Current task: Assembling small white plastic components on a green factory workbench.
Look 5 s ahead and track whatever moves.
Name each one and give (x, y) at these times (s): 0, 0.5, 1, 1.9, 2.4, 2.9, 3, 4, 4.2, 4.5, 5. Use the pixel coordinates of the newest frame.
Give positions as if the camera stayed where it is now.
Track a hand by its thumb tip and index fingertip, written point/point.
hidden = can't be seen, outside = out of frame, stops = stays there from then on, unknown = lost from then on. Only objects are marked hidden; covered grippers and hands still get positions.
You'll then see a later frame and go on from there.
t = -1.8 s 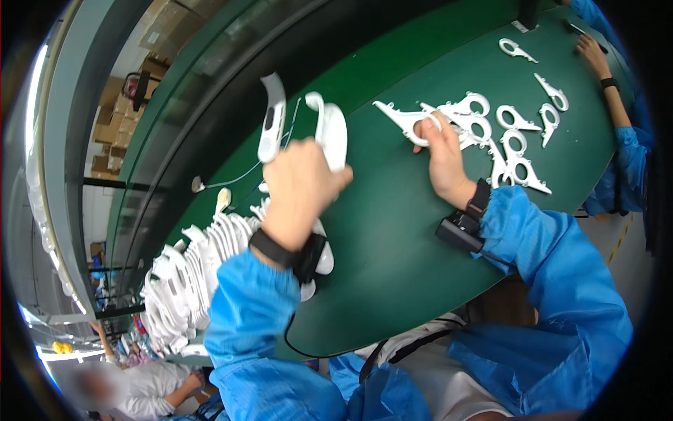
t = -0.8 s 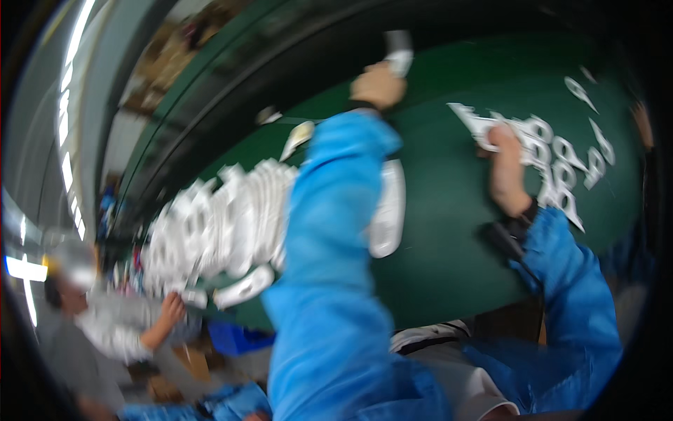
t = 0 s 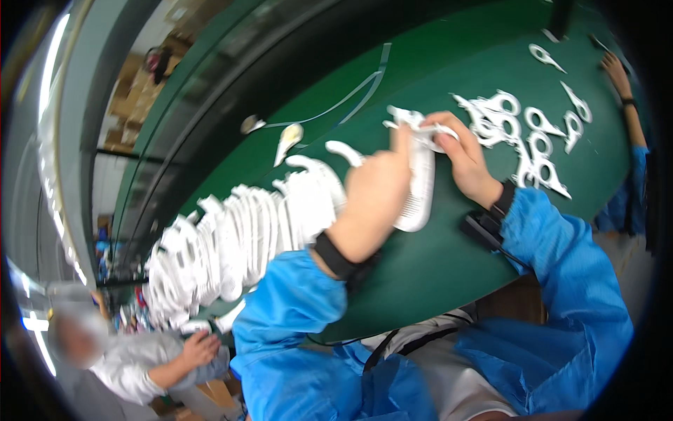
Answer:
white curved plastic shell: (420, 179) (341, 172) (297, 182) (323, 205) stops
white curved plastic shell: (352, 158) (339, 184) (331, 192) (316, 210) stops
white ring bracket with pointed tail: (431, 131) (432, 125) (429, 130) (439, 123) (443, 126) (440, 152) (438, 159) (432, 173) stops
nested stack of white shells: (237, 240) (226, 257) (229, 248) (237, 242) stops
left hand: (397, 169)/(393, 130) (381, 203)/(368, 188) (335, 207)/(322, 197) (460, 246)/(451, 236) (467, 197)/(462, 206) (469, 202)/(463, 215) (469, 205)/(465, 215) (470, 211)/(464, 220) stops
right hand: (438, 136)/(425, 130) (448, 115)/(445, 134) (441, 119)/(441, 138) (452, 113)/(449, 130) (454, 110)/(458, 127) (445, 134)/(451, 143) (443, 139)/(452, 151) (434, 156)/(451, 166) (435, 155)/(452, 166) unknown

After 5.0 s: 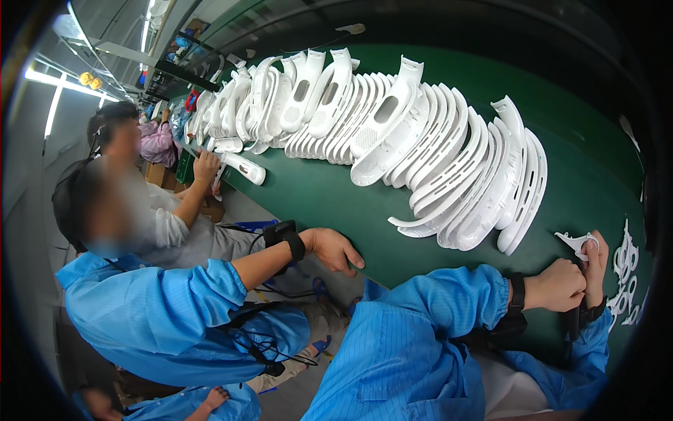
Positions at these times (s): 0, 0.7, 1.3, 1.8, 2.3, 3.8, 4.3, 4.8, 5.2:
white ring bracket with pointed tail: (576, 244) (576, 244) (576, 244) (576, 245) (576, 247) (574, 232) (587, 229) (597, 211) (613, 203)
white curved shell with grille: hidden hidden hidden hidden hidden (395, 25) (396, 27) (533, 25) (566, 235)
left hand: (577, 297)/(568, 296) (577, 298)/(569, 297) (577, 298)/(568, 297) (576, 297)/(568, 296) (576, 299)/(569, 299) (400, 33)/(388, 27) (395, 47)/(385, 42) (506, 57)/(503, 47) (537, 230)/(541, 232)

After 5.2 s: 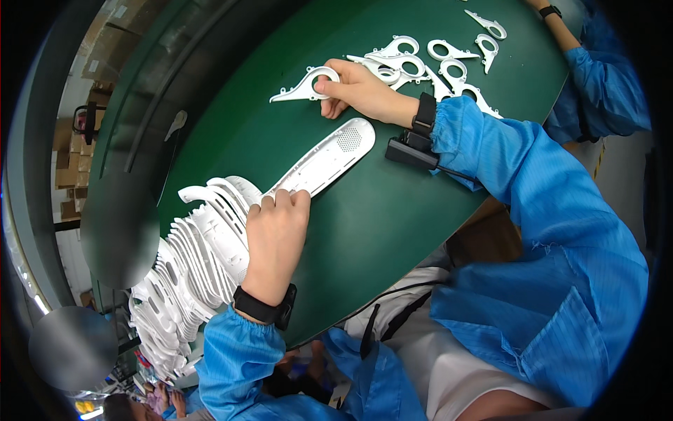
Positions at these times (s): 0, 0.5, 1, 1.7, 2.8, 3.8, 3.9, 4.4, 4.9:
white ring bracket with pointed tail: (309, 86) (331, 129) (339, 129) (362, 147) (353, 153) (198, 218) (180, 213) (151, 183) (151, 183)
white curved shell with grille: (324, 163) (329, 175) (341, 170) (341, 160) (351, 168) (236, 185) (189, 177) (136, 181) (136, 181)
left hand: (290, 211)/(291, 210) (293, 214)/(288, 213) (316, 156)/(307, 148) (352, 172)/(341, 176) (351, 179)/(339, 168) (412, 182)/(405, 184) stops
right hand: (316, 84)/(320, 91) (337, 138)/(345, 135) (340, 143)/(347, 142) (370, 159)/(370, 144) (357, 169)/(360, 154) (355, 123)/(359, 123) (324, 99)/(330, 102) (286, 76)/(288, 63) (377, 71)/(382, 57)

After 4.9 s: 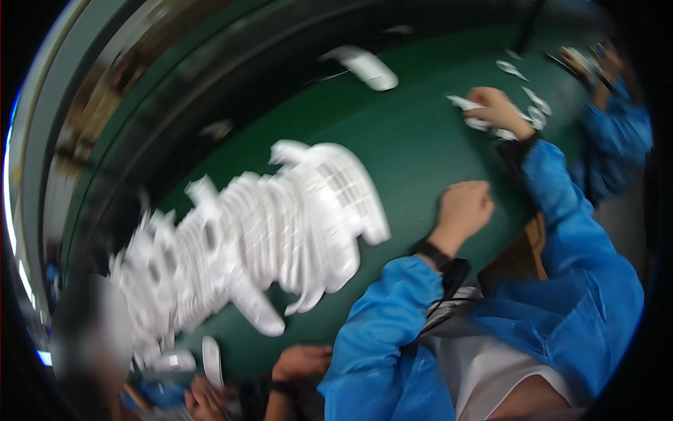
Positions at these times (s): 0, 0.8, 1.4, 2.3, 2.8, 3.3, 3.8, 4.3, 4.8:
white ring bracket with pointed tail: (468, 105) (439, 118) (445, 117) stops
right hand: (467, 113)/(470, 104) (443, 123)/(442, 115) stops

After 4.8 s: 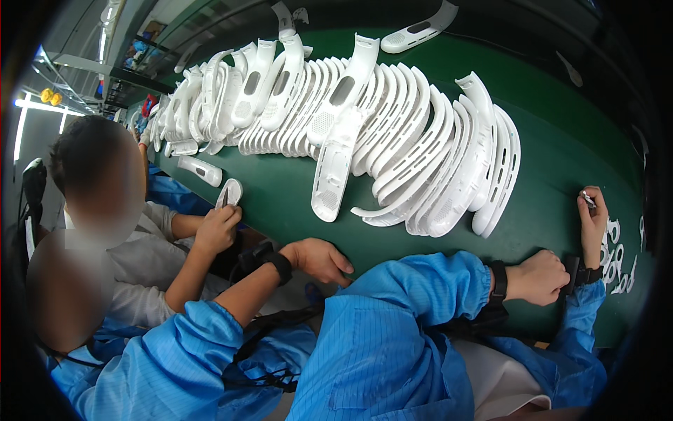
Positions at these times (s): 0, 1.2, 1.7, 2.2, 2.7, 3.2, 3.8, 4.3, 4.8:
white ring bracket with pointed tail: (589, 199) (580, 199) (586, 199) (587, 198) (587, 200) (588, 201) (574, 195) (563, 181) (563, 181)
white curved shell with oval window: (421, 31) (421, 31) (421, 31) (421, 31) (421, 31) (421, 31) (421, 31) (560, 72) (543, 89)
right hand: (580, 198)/(582, 196) (573, 200)/(576, 197) (579, 199)/(582, 196) (579, 199)/(582, 197) (580, 200)/(582, 197) (579, 201)/(582, 197) (566, 197)/(569, 191) (564, 191)/(567, 183) (563, 192)/(565, 186)

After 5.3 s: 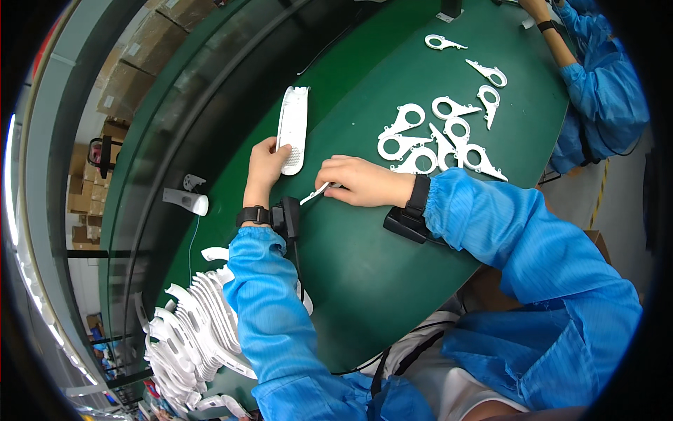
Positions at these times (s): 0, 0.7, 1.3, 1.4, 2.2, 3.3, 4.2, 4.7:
white ring bracket with pointed tail: (317, 193) (317, 191) (316, 192) (315, 193) (328, 176) (326, 173) (326, 166) (328, 167)
white curved shell with oval window: (292, 128) (288, 139) (284, 155) (280, 162) (293, 271) (293, 271) (293, 271) hidden
white curved plastic shell: (186, 200) (186, 200) (186, 200) (186, 200) (224, 136) (220, 144) (289, 209) (306, 248)
left hand: (288, 145)/(286, 143) (274, 154)/(278, 152) (268, 175)/(271, 171) (266, 180)/(269, 177) (244, 165)/(239, 145) (192, 137)/(195, 128) (248, 183)/(256, 165) (270, 212)/(259, 203)
right hand: (329, 193)/(324, 190) (329, 191)/(324, 188) (327, 193)/(322, 190) (327, 194)/(321, 191) (330, 182)/(327, 178) (326, 181)/(325, 175) (324, 176)/(324, 168) (326, 176)/(325, 169)

